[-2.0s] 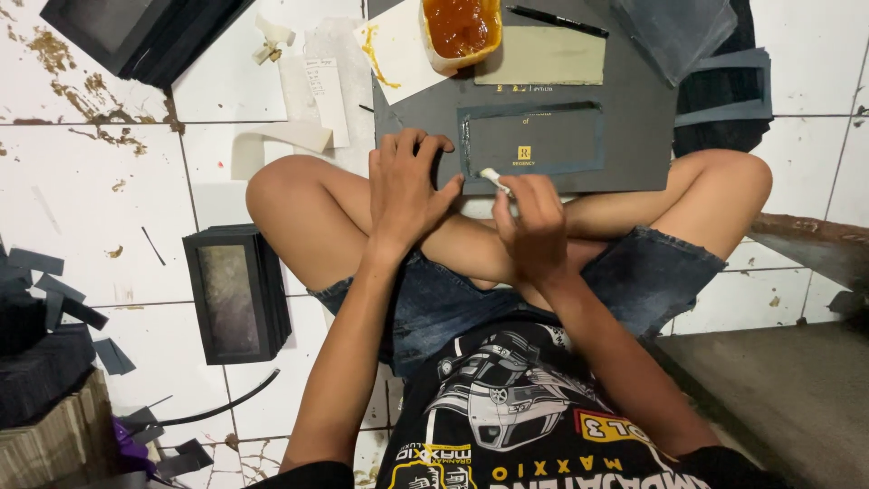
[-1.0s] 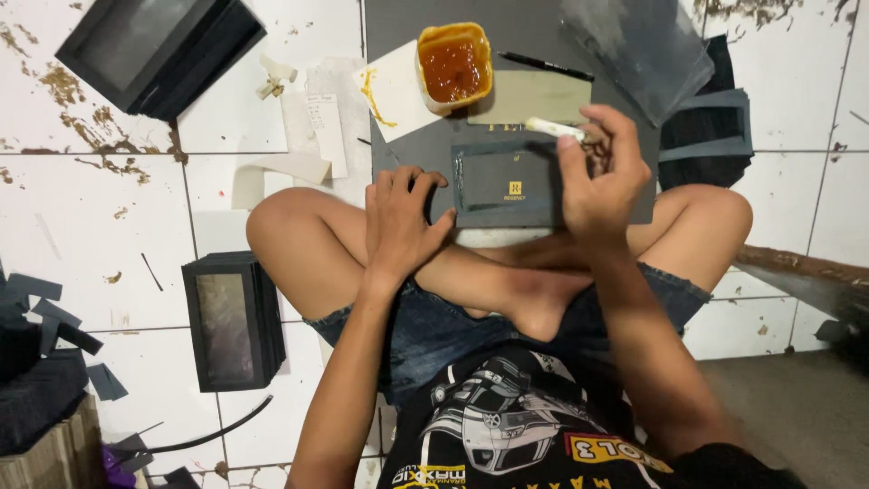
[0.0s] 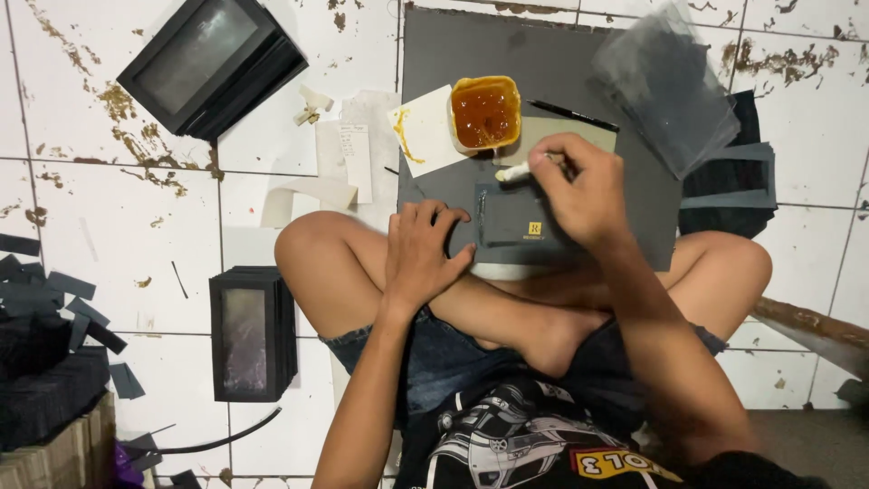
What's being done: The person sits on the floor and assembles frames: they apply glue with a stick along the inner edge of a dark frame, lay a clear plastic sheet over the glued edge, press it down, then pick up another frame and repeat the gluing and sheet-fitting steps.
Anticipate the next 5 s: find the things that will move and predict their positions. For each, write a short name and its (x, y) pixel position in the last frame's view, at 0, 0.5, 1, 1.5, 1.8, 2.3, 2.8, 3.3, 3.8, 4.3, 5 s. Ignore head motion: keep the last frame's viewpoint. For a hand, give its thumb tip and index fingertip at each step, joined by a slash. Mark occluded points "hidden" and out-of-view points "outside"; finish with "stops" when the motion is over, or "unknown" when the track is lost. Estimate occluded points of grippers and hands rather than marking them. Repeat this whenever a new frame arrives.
white glue applicator stick: (519, 170) (603, 249) (563, 247) (553, 249) (606, 248) (565, 250) (570, 248) (630, 209) (476, 109) (497, 144) (595, 238)
right hand: (537, 159)/(535, 157) (615, 253)/(615, 244) (562, 250)/(564, 244) (552, 254)/(554, 249) (597, 250)/(600, 248) (563, 254)/(564, 251) (568, 252)/(569, 249) (633, 218)/(647, 210) (476, 105)/(481, 100) (499, 149)/(502, 145) (615, 232)/(609, 230)

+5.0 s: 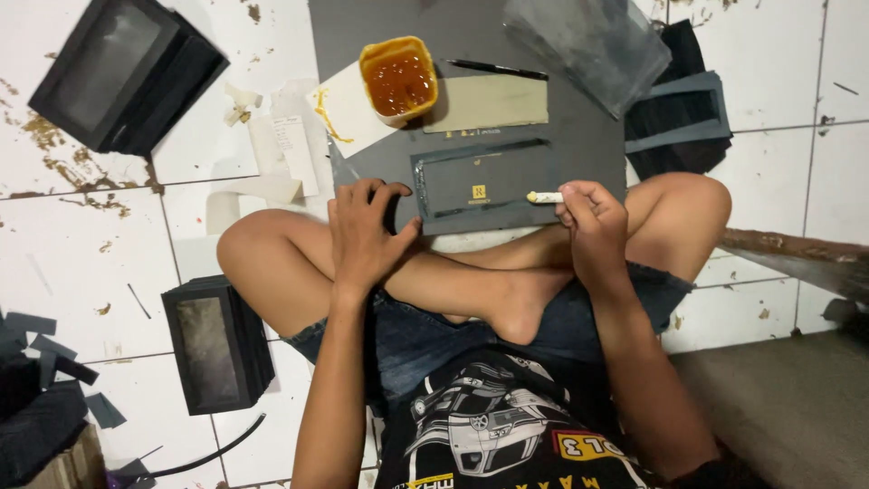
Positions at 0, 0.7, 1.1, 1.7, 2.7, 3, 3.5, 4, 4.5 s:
white glue applicator stick: (547, 197) (547, 203) (508, 211) (560, 203) (584, 165) (583, 147) (571, 193) (563, 166) (568, 170)
left hand: (419, 222)/(407, 195) (422, 222)/(409, 196) (422, 222)/(408, 196) (422, 223)/(409, 196) (530, 136)/(525, 129) (542, 140)/(531, 124) (534, 136)/(527, 122) stops
right hand: (566, 187)/(561, 187) (547, 202)/(550, 202) (508, 213)/(510, 212) (557, 203)/(562, 203) (583, 172)/(589, 163) (578, 158)/(580, 149) (569, 195)/(569, 191) (561, 176)/(561, 168) (566, 175)/(567, 170)

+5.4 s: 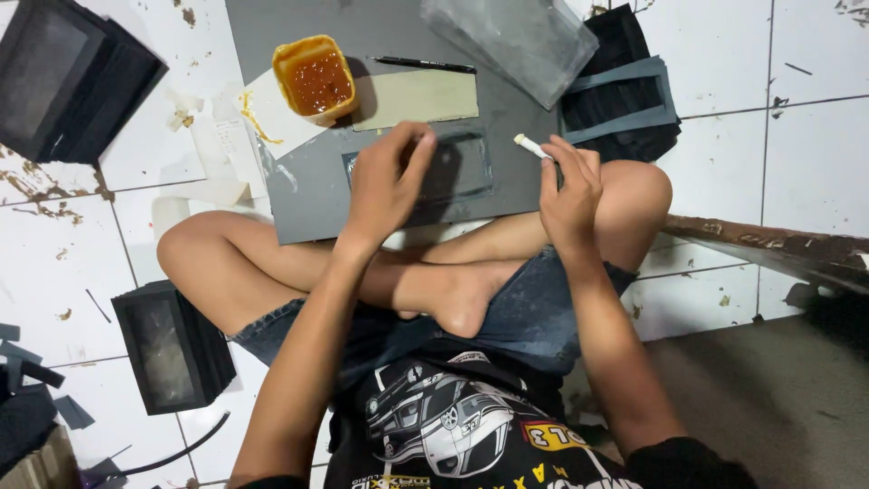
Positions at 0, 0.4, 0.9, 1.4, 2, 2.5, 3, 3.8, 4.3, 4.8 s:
clear plastic sheet: hidden hidden (525, 26) (533, 22) (457, 169) (422, 173) stops
left hand: (430, 143)/(436, 141) (410, 216)/(416, 216) (471, 8)/outside outside (363, 155)/(361, 145) (358, 185)/(357, 176) (362, 186)/(362, 179) (362, 186)/(356, 168) (354, 200)/(343, 177) (355, 203)/(352, 191)
right hand: (545, 162)/(545, 148) (570, 126)/(575, 115) (617, 100)/(621, 86) (617, 94)/(625, 80) (611, 166)/(601, 142) (551, 188)/(554, 170) (549, 186)/(551, 171) (488, 178)/(482, 159) stops

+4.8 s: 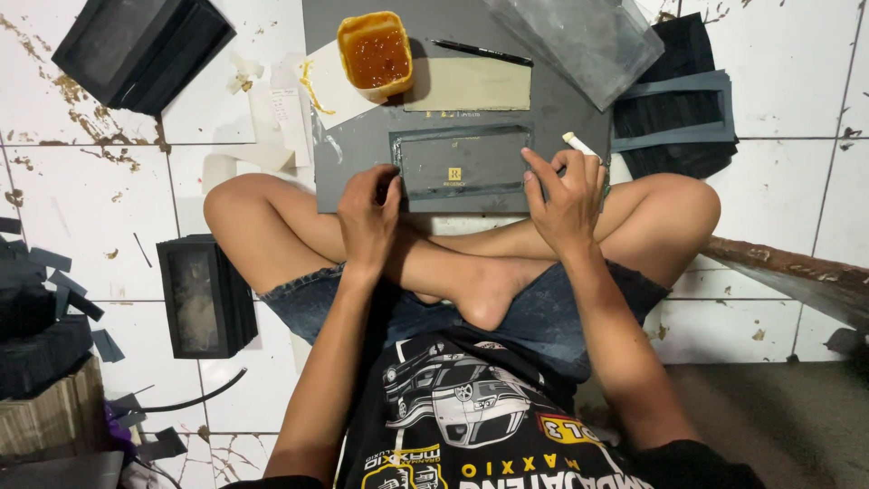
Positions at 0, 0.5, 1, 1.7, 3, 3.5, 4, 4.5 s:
left hand: (396, 180)/(395, 168) (382, 143)/(383, 134) (393, 132)/(388, 128) (389, 133)/(381, 132) (398, 140)/(387, 138) (405, 135)/(395, 130) (420, 189)/(406, 157) (419, 188)/(410, 155)
right hand: (528, 170)/(523, 155) (527, 165)/(524, 153) (498, 168)/(493, 165) (413, 234)/(407, 231) (522, 166)/(520, 167) (485, 197)/(483, 189) (440, 232)/(434, 223) (534, 219)/(528, 214)

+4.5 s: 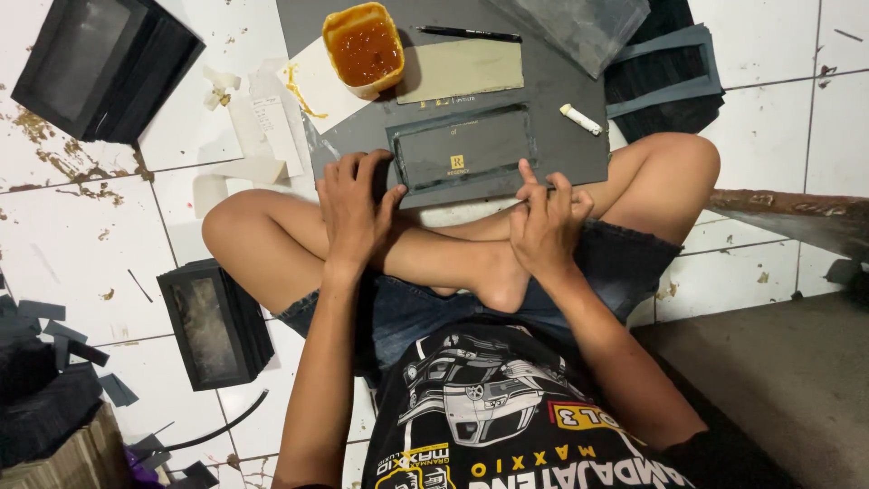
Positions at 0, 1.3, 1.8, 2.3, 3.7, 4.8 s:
dark rectangular card frame: (462, 149) (462, 149) (462, 149) (461, 147) (268, 242) (203, 326)
clear plastic sheet: (462, 149) (462, 149) (462, 149) (461, 147) (268, 242) (203, 326)
left hand: (406, 188)/(392, 156) (496, 149)/(522, 109) (456, 151)/(485, 127) (401, 180)/(385, 148) (160, 322)/(162, 320) (199, 398)/(196, 393)
right hand: (525, 204)/(519, 200) (540, 204)/(532, 201) (552, 206)/(556, 189) (525, 186)/(549, 142) (334, 188)/(311, 159) (162, 287)/(140, 279)

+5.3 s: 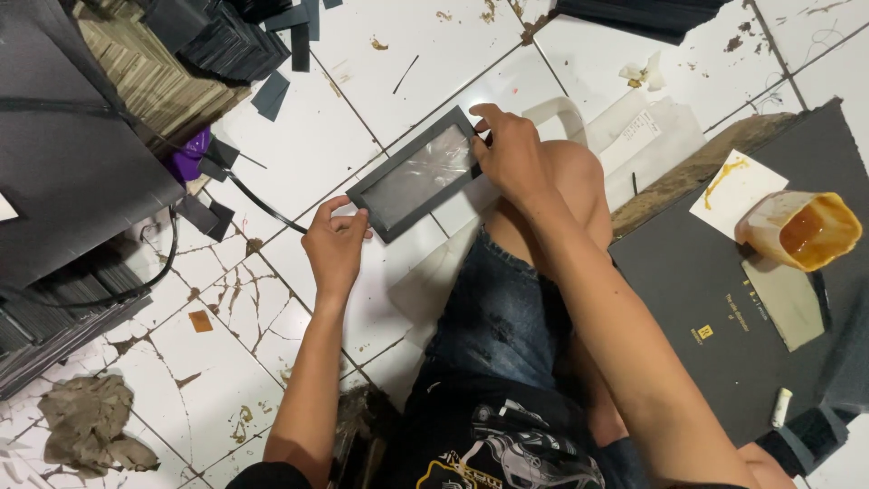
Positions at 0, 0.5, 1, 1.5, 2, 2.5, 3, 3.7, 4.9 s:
dark rectangular card frame: (808, 437) (808, 437) (808, 437) (808, 437) (808, 437) (808, 437) (808, 437) (816, 472) (754, 378)
left hand: (361, 216)/(349, 202) (408, 231)/(355, 167) (404, 233)/(359, 165) (409, 235)/(353, 160) (487, 231)/(487, 233) (707, 395)/(713, 393) (745, 422)/(728, 426) (747, 434)/(741, 439) (691, 374)/(721, 357)
right hand: (478, 142)/(473, 112) (473, 143)/(474, 105) (479, 138)/(479, 100) (489, 128)/(490, 93) (565, 250)/(551, 274) (666, 411)/(660, 410) outside (774, 458)/(799, 459) (701, 405)/(757, 412)

